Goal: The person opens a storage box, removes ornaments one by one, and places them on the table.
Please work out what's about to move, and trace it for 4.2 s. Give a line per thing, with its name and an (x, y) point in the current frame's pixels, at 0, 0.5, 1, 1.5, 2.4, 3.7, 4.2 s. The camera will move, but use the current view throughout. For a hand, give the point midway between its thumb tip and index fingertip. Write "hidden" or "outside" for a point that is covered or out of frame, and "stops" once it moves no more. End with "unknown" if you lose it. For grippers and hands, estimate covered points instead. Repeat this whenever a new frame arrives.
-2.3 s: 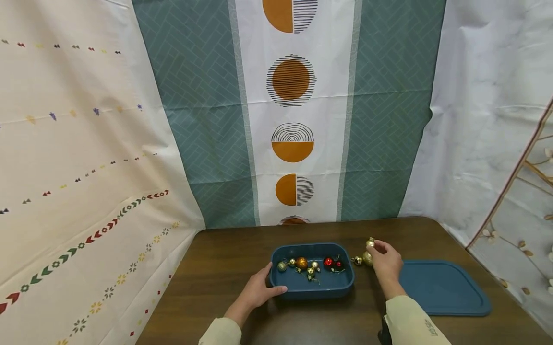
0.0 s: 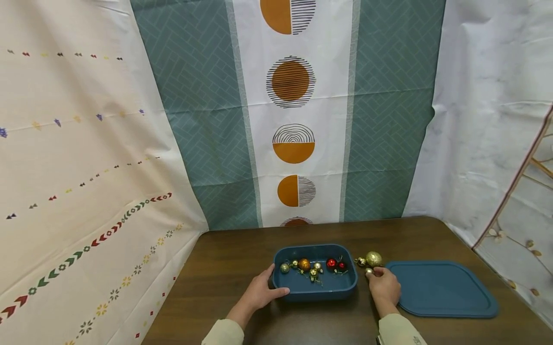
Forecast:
right hand: (371, 273) (373, 269) (377, 260) (364, 250) (337, 248) (313, 267) (311, 271)

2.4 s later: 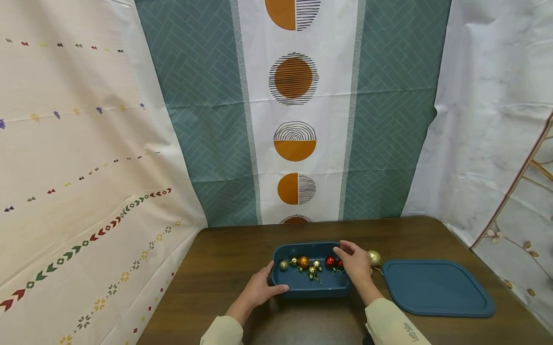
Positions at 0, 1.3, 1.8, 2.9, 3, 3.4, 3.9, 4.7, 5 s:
shiny faceted gold ornament: (312, 270) (312, 270) (312, 270) (306, 270) (305, 268) (308, 263) (319, 249) (363, 243) (377, 248)
right hand: (336, 246) (313, 265) (310, 268) (305, 271) (304, 270) (307, 263) (318, 250) (364, 244) (379, 249)

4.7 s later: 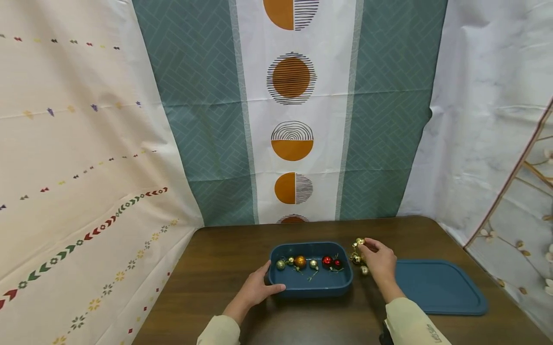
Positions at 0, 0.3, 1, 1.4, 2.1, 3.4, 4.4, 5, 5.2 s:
shiny faceted gold ornament: (359, 242) (373, 248) (379, 264) (377, 267) (371, 269) hidden hidden hidden hidden
right hand: (361, 243) (375, 248) (380, 265) (378, 269) (378, 271) (357, 253) (344, 269) stops

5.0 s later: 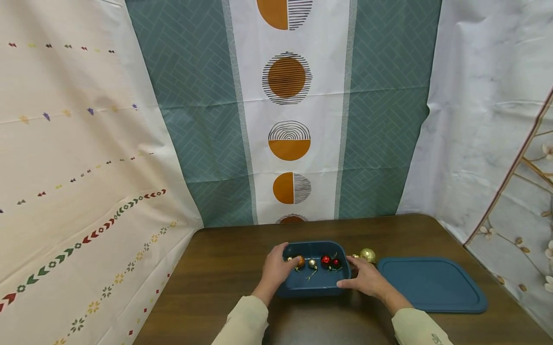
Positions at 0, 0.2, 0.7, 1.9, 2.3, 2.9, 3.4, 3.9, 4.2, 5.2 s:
orange ball ornament: (300, 263) (300, 263) (300, 263) (300, 263) (298, 259) (300, 260) (300, 259) (300, 256) (296, 244) (236, 230)
left hand: (291, 252) (293, 252) (296, 255) (298, 258) (297, 255) (297, 259) (299, 262) (298, 259) (294, 246) (233, 233)

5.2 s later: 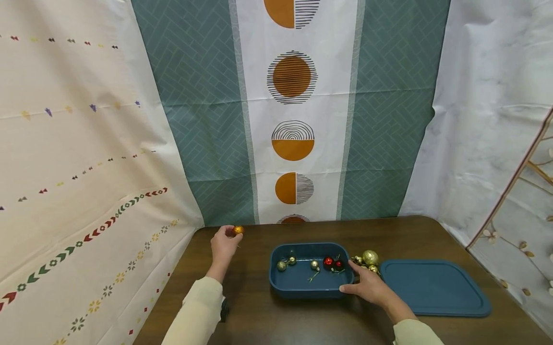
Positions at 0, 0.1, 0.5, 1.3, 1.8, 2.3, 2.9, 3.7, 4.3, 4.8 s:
orange ball ornament: (239, 230) (235, 233) (236, 246) (242, 259) stops
left hand: (235, 233) (232, 236) (232, 249) (239, 261) (238, 260) (235, 254) (234, 242) (277, 228) (301, 244) (308, 252)

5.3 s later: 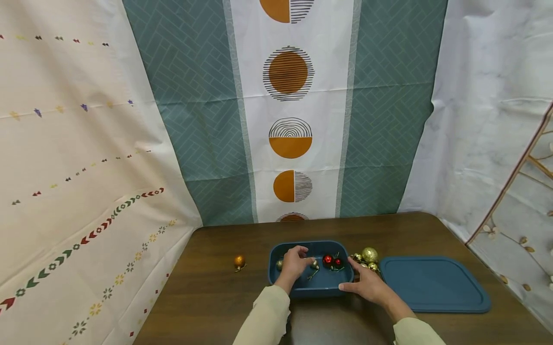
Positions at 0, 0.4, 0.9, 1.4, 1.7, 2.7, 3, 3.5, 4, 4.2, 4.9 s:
small pale gold ball ornament with string: (314, 264) (314, 263) (314, 263) (313, 262) (312, 258) (292, 239) (283, 237) (257, 240) (237, 254) (231, 262) (230, 269)
left hand: (309, 256) (311, 259) (312, 261) (312, 262) (311, 258) (291, 239) (280, 237) (255, 241) (234, 255) (228, 262) (226, 270)

